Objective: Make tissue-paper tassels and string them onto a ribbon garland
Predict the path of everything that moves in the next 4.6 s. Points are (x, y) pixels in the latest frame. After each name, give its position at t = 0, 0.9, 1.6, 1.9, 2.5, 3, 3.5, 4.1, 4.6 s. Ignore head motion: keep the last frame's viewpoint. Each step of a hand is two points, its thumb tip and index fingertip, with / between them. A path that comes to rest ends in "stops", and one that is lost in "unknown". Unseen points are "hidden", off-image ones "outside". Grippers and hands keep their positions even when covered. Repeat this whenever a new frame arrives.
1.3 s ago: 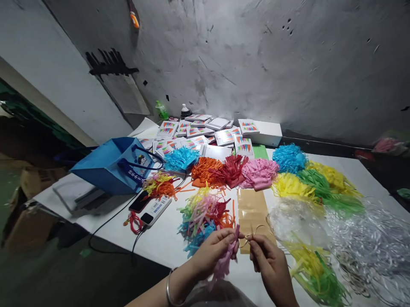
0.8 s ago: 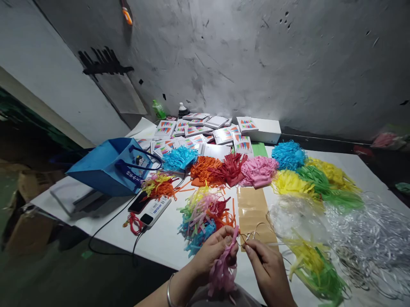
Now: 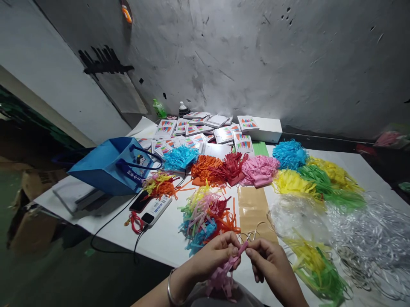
pink tissue tassel: (224, 273) (295, 254) (303, 250) stops
red tissue tassel: (221, 211) (221, 211) (225, 201) (239, 181) (238, 261) (238, 264) (237, 264) (233, 261) (270, 255)
thin white ribbon: (252, 235) (246, 242) (254, 237) (262, 237) (259, 235) (258, 235) (258, 234) (258, 236) (247, 228)
left hand: (241, 251)/(238, 251) (205, 209)/(206, 214) (237, 193)/(235, 191) (251, 201)/(251, 200) (244, 237)/(244, 239) (244, 239)/(243, 241) (244, 239)/(242, 240) (251, 255)/(252, 261) (196, 203)/(197, 206)
right hand: (245, 248)/(244, 257) (291, 238)/(292, 240) (251, 248)/(246, 249) (271, 244)/(263, 240) (255, 249)/(250, 243) (255, 250)/(250, 248) (254, 248)/(250, 248) (253, 251)/(246, 246) (291, 251)/(289, 256)

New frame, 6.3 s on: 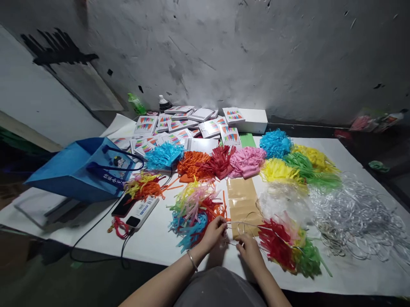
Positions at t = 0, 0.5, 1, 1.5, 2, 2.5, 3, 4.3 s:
blue tissue tassel: (193, 229) (193, 229) (193, 229) (198, 222) (210, 241) (214, 258) (214, 262) (211, 250)
thin white ribbon: (240, 232) (240, 226) (236, 228) (236, 228) (239, 223) (240, 224) (239, 226) (238, 228)
left hand: (229, 222)/(226, 225) (232, 247)/(234, 250) (224, 232)/(227, 238) (194, 229)/(202, 225) (201, 242)/(204, 230) (220, 238)/(220, 240) (223, 237)/(222, 241) (224, 239)/(226, 238)
right hand: (240, 243)/(234, 241) (238, 245)/(234, 244) (237, 234)/(234, 239) (229, 237)/(229, 239) (220, 241)/(216, 244) (227, 243)/(222, 248) (234, 238)/(229, 238) (233, 251)/(228, 246)

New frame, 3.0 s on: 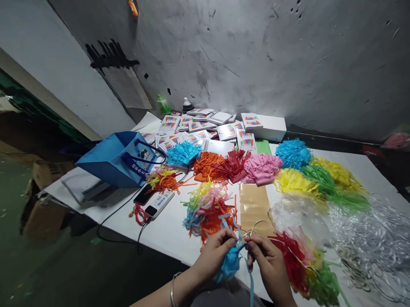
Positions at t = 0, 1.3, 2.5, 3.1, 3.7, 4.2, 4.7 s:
blue tissue tassel: (229, 262) (229, 249) (234, 253) (265, 254) (289, 257) stops
orange tissue tassel: (214, 227) (214, 227) (214, 227) (214, 227) (215, 223) (243, 238) (241, 252)
thin white ribbon: (255, 231) (254, 233) (254, 236) (246, 232) (253, 234) (261, 228) (258, 230)
left hand: (238, 240)/(236, 243) (239, 242)/(240, 241) (243, 247)/(241, 254) (214, 217)/(216, 222) (235, 219)/(237, 219) (240, 235)/(243, 238) (247, 238)/(248, 249)
right hand: (250, 243)/(243, 242) (248, 256)/(243, 249) (242, 257)/(240, 257) (276, 245)/(272, 236) (247, 251)/(240, 251) (261, 238)/(252, 234) (264, 240)/(257, 233)

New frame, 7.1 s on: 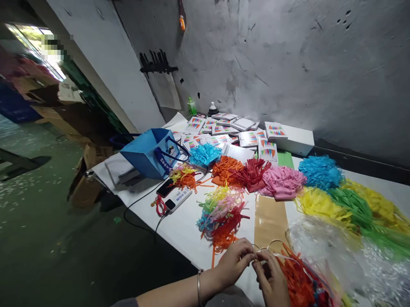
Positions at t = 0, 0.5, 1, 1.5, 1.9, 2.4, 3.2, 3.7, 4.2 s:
green tissue tassel: (209, 205) (209, 205) (209, 205) (216, 210) (209, 204) (237, 266) (255, 274) (256, 266) (253, 268)
left hand: (257, 257)/(256, 264) (234, 196)/(232, 190) (227, 219)/(229, 212) (213, 210)/(214, 209) (198, 202)/(203, 200) (247, 246)/(248, 237) (252, 243)/(254, 249) (255, 253)/(255, 264) (255, 254)/(258, 261)
right hand: (257, 264)/(253, 261) (262, 266)/(259, 265) (257, 268)/(254, 271) (253, 272)/(251, 276) (255, 269)/(252, 274) (245, 259)/(240, 266) (261, 265)/(256, 266) (261, 261)/(258, 260) (262, 261)/(262, 256)

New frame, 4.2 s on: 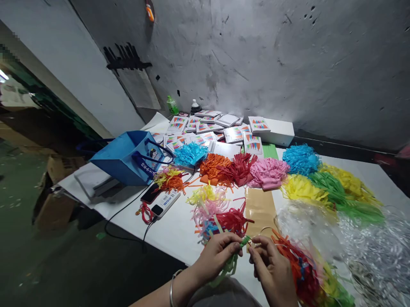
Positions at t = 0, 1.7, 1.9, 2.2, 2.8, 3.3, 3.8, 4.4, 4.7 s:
green tissue tassel: (231, 258) (259, 250) stops
yellow tissue tassel: (204, 194) (204, 194) (204, 194) (204, 194) (214, 200) (222, 203) (240, 248) (246, 252) (245, 253)
pink tissue tassel: (210, 210) (217, 205) (217, 211) (226, 223) (204, 213) (208, 219) (218, 268) (223, 270) (224, 268)
thin white ribbon: (258, 235) hidden (254, 236) (260, 232) (257, 239) (257, 240) (251, 238) (255, 242) (253, 244)
left hand: (243, 244)/(246, 250) (212, 205)/(215, 207) (214, 217)/(221, 216) (230, 243)/(236, 247) (209, 191)/(209, 191) (224, 198)/(225, 198) (235, 239)/(237, 236) (239, 243)/(242, 238) (243, 246)/(245, 244)

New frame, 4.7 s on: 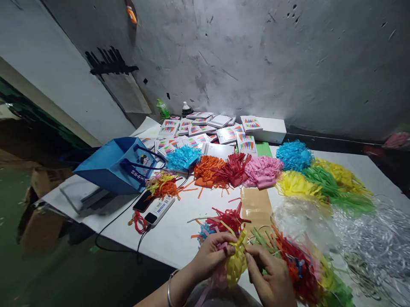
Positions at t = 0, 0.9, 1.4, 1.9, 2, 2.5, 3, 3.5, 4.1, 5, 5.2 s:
yellow tissue tassel: (236, 259) (237, 258) (249, 249) (255, 231) stops
pink tissue tassel: (218, 275) (225, 268) (211, 244) (221, 257) (220, 261) (227, 266) (226, 249) (223, 243) (221, 242) (242, 248) (267, 235)
thin white ribbon: (247, 247) (247, 246) (234, 231) (247, 240) (246, 250) (241, 247) (242, 248) (242, 247) (242, 249) (223, 227) (221, 222)
left hand: (236, 250)/(240, 248) (236, 257)/(245, 257) (220, 215)/(222, 223) (240, 235)/(237, 232) (233, 231)/(233, 232) (235, 236)/(242, 236) (234, 239)/(242, 232) (235, 241)/(237, 235) (236, 246)/(228, 229) (202, 215)/(202, 219) (202, 214)/(202, 217)
right hand: (247, 256)/(243, 260) (249, 248)/(244, 247) (274, 250)/(270, 252) (253, 240)/(247, 240) (256, 241)/(250, 237) (246, 254)/(241, 247) (245, 259)/(241, 254) (242, 259)/(240, 261) (246, 249)/(245, 242) (272, 255)/(268, 256) (290, 246)/(287, 238)

